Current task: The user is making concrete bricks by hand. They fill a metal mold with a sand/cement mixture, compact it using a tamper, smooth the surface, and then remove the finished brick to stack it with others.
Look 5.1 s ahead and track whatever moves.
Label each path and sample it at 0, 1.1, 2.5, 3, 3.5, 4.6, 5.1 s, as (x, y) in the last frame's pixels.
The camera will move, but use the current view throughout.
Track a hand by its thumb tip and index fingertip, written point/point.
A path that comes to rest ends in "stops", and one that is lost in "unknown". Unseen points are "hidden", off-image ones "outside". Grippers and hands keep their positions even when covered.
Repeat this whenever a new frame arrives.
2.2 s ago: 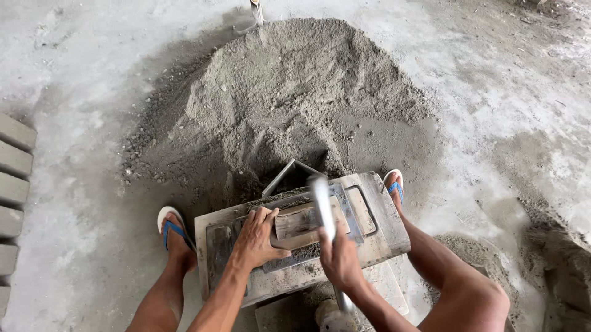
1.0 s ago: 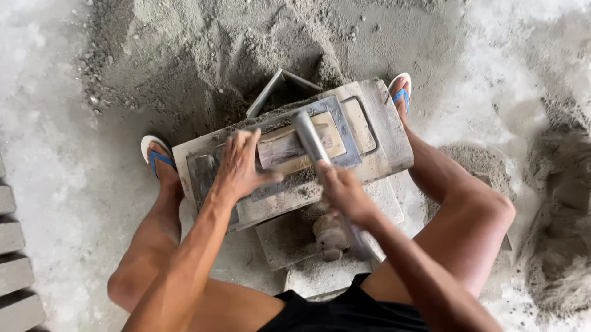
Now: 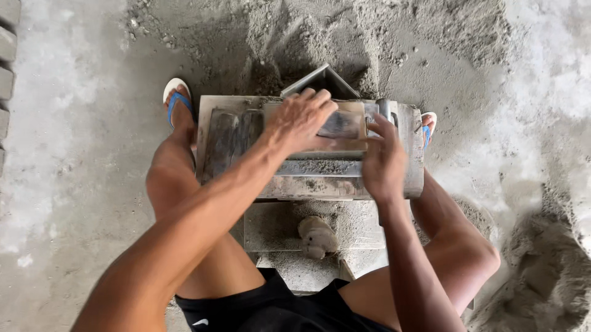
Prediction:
flat rectangular metal trowel: hidden hidden (488, 280) (502, 320) (431, 276) (410, 154) (415, 87)
left hand: (329, 131)/(323, 114) (118, 166)/(93, 148) (586, 206)/(531, 203) (586, 297)/(542, 281) (587, 304)/(543, 288) (310, 114)/(310, 95) (261, 115)/(267, 94)
right hand: (373, 143)/(367, 122) (118, 181)/(103, 170) (499, 249)/(514, 261) (495, 328)/outside (419, 277)/(417, 284) (395, 179)/(411, 172) (414, 112)/(419, 108)

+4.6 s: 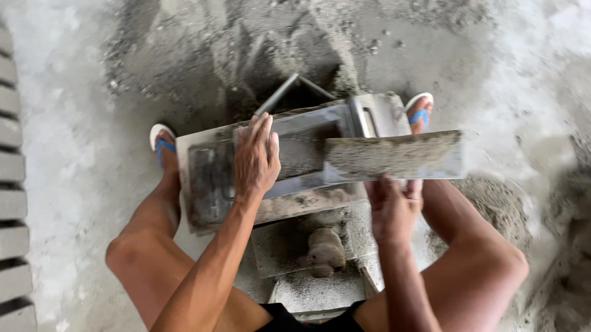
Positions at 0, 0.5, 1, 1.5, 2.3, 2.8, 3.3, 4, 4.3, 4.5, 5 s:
flat rectangular metal trowel: (394, 157) (378, 91) (290, 153) (358, 116) (313, 142) (337, 146) (313, 133) (261, 173) (334, 157) (338, 155) (259, 164)
left hand: (283, 141)/(281, 122) (238, 152)/(240, 130) (252, 148)/(247, 126) (260, 143)/(256, 122) (197, 157)/(194, 134) (258, 147)/(255, 126) (252, 148)/(252, 127) (215, 161)/(218, 137) (254, 153)/(251, 132) (265, 152)/(256, 131) (205, 141)/(226, 112)
right hand: (387, 184)/(401, 173) (386, 115)/(391, 109) (297, 162)/(332, 135) (365, 125)/(378, 121) (308, 154)/(328, 154) (339, 157)/(369, 135) (333, 135)/(340, 123) (275, 183)/(294, 162) (344, 168)/(361, 151) (347, 167)/(358, 161) (283, 169)/(285, 170)

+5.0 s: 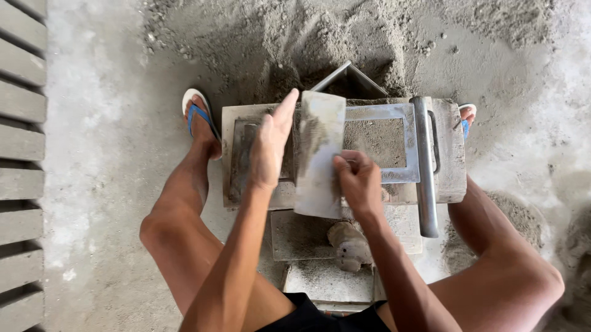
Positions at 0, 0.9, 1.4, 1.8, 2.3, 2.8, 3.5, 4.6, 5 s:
steel pipe: (424, 166) (424, 166) (424, 166) (424, 166) (424, 166) (424, 166) (479, 155) (423, 196) (451, 178)
metal press plate with handle: (243, 159) (243, 159) (243, 159) (243, 159) (256, 152) (272, 151) (367, 150) (351, 159) (351, 154)
flat rectangular metal trowel: (320, 154) outside (551, 259) hidden hidden hidden (587, 241) hidden hidden
left hand: (281, 123)/(301, 96) outside outside (496, 170)/(498, 165) (269, 156)/(246, 156) (289, 152)/(265, 137) (392, 168)/(380, 142) (347, 187)/(339, 134) (348, 189)/(334, 137)
right hand: (341, 163)/(340, 164) outside (544, 277)/(538, 276) (537, 192)/(529, 193) (325, 163)/(322, 156) (457, 171)/(462, 174) (456, 170)/(445, 172) (396, 150)/(394, 163) (404, 168)/(406, 163)

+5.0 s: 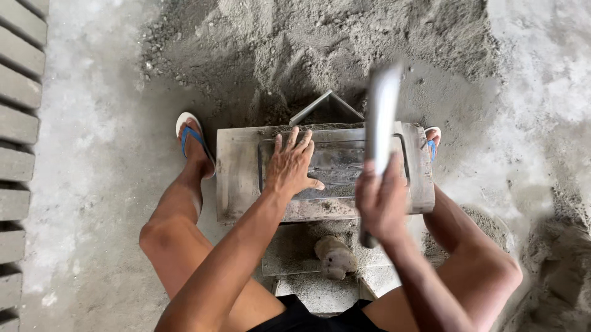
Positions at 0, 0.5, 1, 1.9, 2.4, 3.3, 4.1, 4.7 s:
steel pipe: (378, 157) (348, 187) (353, 182) (376, 152) (362, 160) (358, 201) (360, 195) (414, 170)
left hand: (325, 195)/(312, 149) (324, 194)/(314, 148) (325, 192)/(315, 147) (316, 193)/(307, 152) (317, 195)/(308, 153) (320, 193)/(311, 152) (322, 186)/(304, 147) (266, 143)/(265, 148)
right hand: (365, 168)/(368, 166) (347, 170)/(342, 187) (351, 168)/(346, 186) (373, 140)/(358, 160) (358, 165)/(352, 175) (356, 183)/(349, 202) (360, 182)/(349, 203) (406, 170)/(421, 176)

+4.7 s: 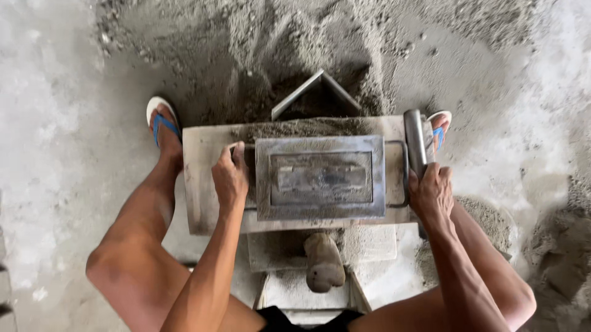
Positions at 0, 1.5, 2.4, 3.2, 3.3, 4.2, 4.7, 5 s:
metal press plate with handle: (320, 179) (320, 179) (347, 294) (200, 171) (203, 169) (209, 173) (209, 173) hidden
metal brick mold: (320, 179) (329, 245) (322, 253) stops
fresh concrete brick: hidden (335, 271) (335, 271) (335, 271) (335, 271) (334, 281) (315, 247) hidden
left hand: (239, 150)/(241, 152) (269, 239)/(270, 247) (370, 331)/(359, 299) (209, 166)/(185, 171) (212, 167)/(188, 171) (270, 257)/(291, 260) (210, 215)/(243, 208) unknown
right hand: (411, 176)/(428, 182) (391, 233)/(379, 237) outside/(414, 314) (240, 187)/(225, 175) (250, 144)/(235, 132) (402, 269)/(389, 265) (387, 205)/(360, 210) unknown

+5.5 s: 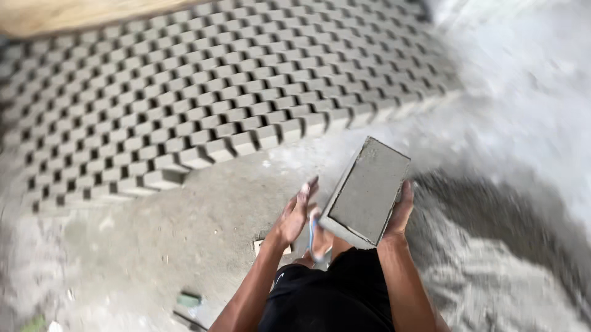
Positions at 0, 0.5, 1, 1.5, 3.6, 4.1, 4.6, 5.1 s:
fresh concrete brick: (368, 192) (250, 137) (145, 149) (184, 179) hidden hidden hidden hidden
dark rectangular base plate: hidden hidden hidden hidden (214, 174) (256, 249) (218, 296) (212, 308)
small green brush: (189, 300) (189, 300) (189, 300) (189, 300) (189, 300) (189, 300) (189, 300) (204, 314)
left hand: (307, 190)/(316, 184) (208, 143)/(210, 125) (121, 155)/(125, 142) (171, 182)/(176, 179) (189, 154)/(197, 155) (260, 244)/(256, 237) (218, 289)/(227, 286) (214, 302)/(219, 301)
right hand: (409, 178)/(381, 172) (262, 109)/(257, 120) (172, 144)/(165, 134) (196, 175)/(196, 174) (235, 171)/(245, 169) (252, 279)/(258, 280) (186, 310)/(191, 315) (205, 319)/(211, 327)

